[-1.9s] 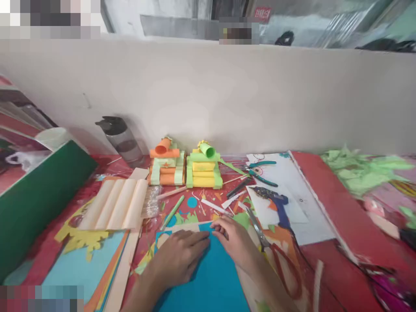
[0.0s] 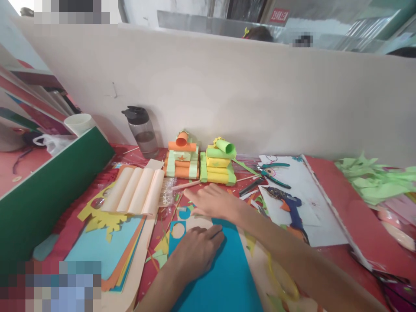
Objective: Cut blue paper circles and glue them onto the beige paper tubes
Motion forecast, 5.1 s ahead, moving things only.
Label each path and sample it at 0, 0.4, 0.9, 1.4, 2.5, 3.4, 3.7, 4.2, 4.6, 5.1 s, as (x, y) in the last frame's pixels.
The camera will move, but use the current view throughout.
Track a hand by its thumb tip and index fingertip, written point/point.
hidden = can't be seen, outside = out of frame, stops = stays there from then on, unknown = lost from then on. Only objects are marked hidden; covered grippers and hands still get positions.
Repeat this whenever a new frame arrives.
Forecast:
light green pen: hidden (242, 206) (260, 223) (262, 235) (248, 225) (247, 224) (246, 225) (247, 225) (247, 225) (243, 228)
left hand: (216, 245)/(221, 242) (212, 248)/(223, 238) (208, 249)/(226, 237) (214, 251)/(225, 240) (216, 247)/(226, 234) (219, 237)/(228, 231) (215, 232)/(228, 229) (214, 234)/(228, 231) stops
right hand: (193, 212)/(189, 196) (238, 209)/(229, 198) (247, 214)/(242, 210) (241, 217)/(234, 220) (234, 224)/(233, 228) (234, 226)/(233, 231) (232, 226)/(233, 234) (234, 228)/(236, 232) (234, 228)/(236, 234) (231, 232)/(230, 236)

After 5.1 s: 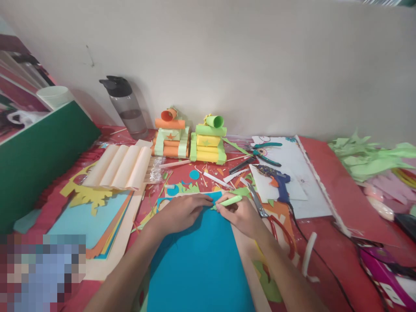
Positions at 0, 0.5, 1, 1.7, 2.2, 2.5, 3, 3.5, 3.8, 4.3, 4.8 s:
light green pen: (229, 201) (227, 203) (229, 204) (229, 201) (218, 188) (209, 189) (208, 193) (209, 192) (210, 189) stops
left hand: (201, 208)/(215, 205) (201, 208)/(216, 205) (202, 209)/(215, 205) (217, 224)/(220, 208) (221, 229)/(223, 214) (233, 232)/(223, 216) (242, 237)/(226, 218) (241, 236)/(225, 218) (241, 236)/(224, 216) (239, 231)/(225, 214) (238, 232)/(225, 215)
right hand: (217, 204)/(216, 209) (216, 206)/(214, 208) (221, 199)/(213, 201) (221, 196)/(213, 194) (209, 196)/(211, 197) (205, 198)/(206, 200) (206, 203)/(206, 204) (206, 200)/(205, 203) (205, 200)/(205, 202) (204, 197)/(204, 200) (203, 196)/(204, 198)

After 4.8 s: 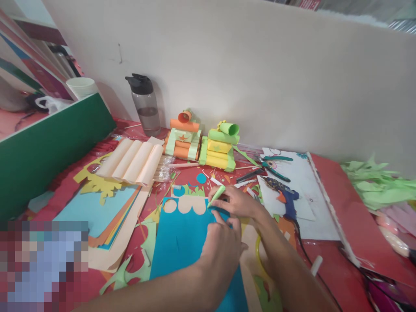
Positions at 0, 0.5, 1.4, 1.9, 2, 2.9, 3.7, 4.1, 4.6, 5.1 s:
light green pen: (217, 194) (219, 190) (220, 188) (221, 187) stops
left hand: (241, 243)/(228, 223) (239, 241)/(229, 218) (238, 240)/(230, 218) (238, 241)/(231, 216) (238, 241)/(230, 215) (236, 239)/(231, 219) (236, 238)/(229, 219) (237, 238)/(228, 219) (236, 236)/(228, 219) (233, 234)/(226, 222)
right hand: (210, 201)/(210, 203) (212, 196)/(212, 199) (212, 195)/(214, 198) (214, 194)/(217, 197) (213, 195)/(217, 198) (217, 194)/(220, 199) (218, 196)/(220, 200) (217, 193)/(220, 197) (216, 194)/(217, 197) (219, 195)/(222, 200)

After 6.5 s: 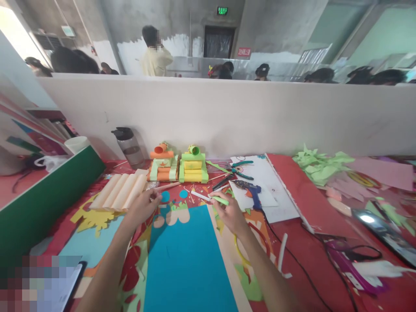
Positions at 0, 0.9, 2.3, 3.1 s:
light green pen: (220, 200) (204, 207) (175, 194) (171, 195)
scissors with yellow and red handles: (246, 232) (246, 232) (246, 232) (244, 224)
left hand: (162, 194)/(160, 200) (173, 206)/(174, 207) (168, 197)/(170, 198) (168, 197)/(168, 198)
right hand: (213, 199)/(208, 196) (202, 205)/(202, 207) (214, 198)/(213, 195) (236, 209)/(236, 208)

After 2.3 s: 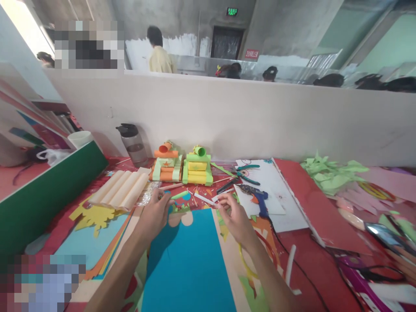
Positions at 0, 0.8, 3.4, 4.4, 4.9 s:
blue paper sheet with circle cutouts: (187, 263) (187, 263) (209, 162) (214, 149) (175, 134)
scissors with yellow and red handles: (250, 238) (248, 231) hidden (250, 168) (234, 186)
left hand: (171, 199)/(173, 199) (171, 199)/(171, 200) (185, 178)/(180, 155) (194, 183)/(190, 187) (178, 166)/(176, 168)
right hand: (219, 203)/(218, 200) (241, 216)/(241, 214) unknown

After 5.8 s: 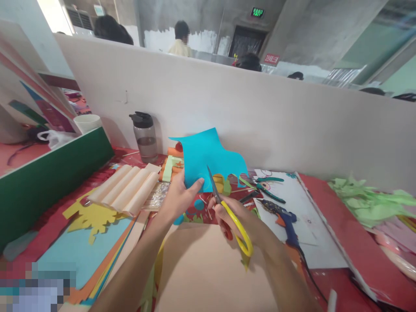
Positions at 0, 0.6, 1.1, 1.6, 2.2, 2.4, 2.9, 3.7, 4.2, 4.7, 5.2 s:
blue paper sheet with circle cutouts: (208, 157) (208, 157) (208, 157) (211, 159) (215, 164) (216, 165) (217, 165) (218, 170) stops
left hand: (205, 177)/(202, 174) (205, 176)/(203, 171) (205, 178)/(202, 168) (205, 179)/(202, 168) (207, 183)/(204, 170) (206, 184)/(204, 170) (203, 177)/(201, 169) (205, 176)/(204, 187) (207, 175)/(203, 187) (207, 178)/(199, 189) (203, 181)/(201, 190)
right hand: (213, 206)/(217, 215) (209, 205)/(214, 212) (209, 206)/(212, 211) (209, 206)/(214, 211) (210, 207)/(215, 213) (210, 207)/(217, 214) (211, 203)/(214, 208) (210, 203)/(208, 208) (210, 202)/(212, 208) (211, 205)/(213, 212) (212, 209)/(216, 214)

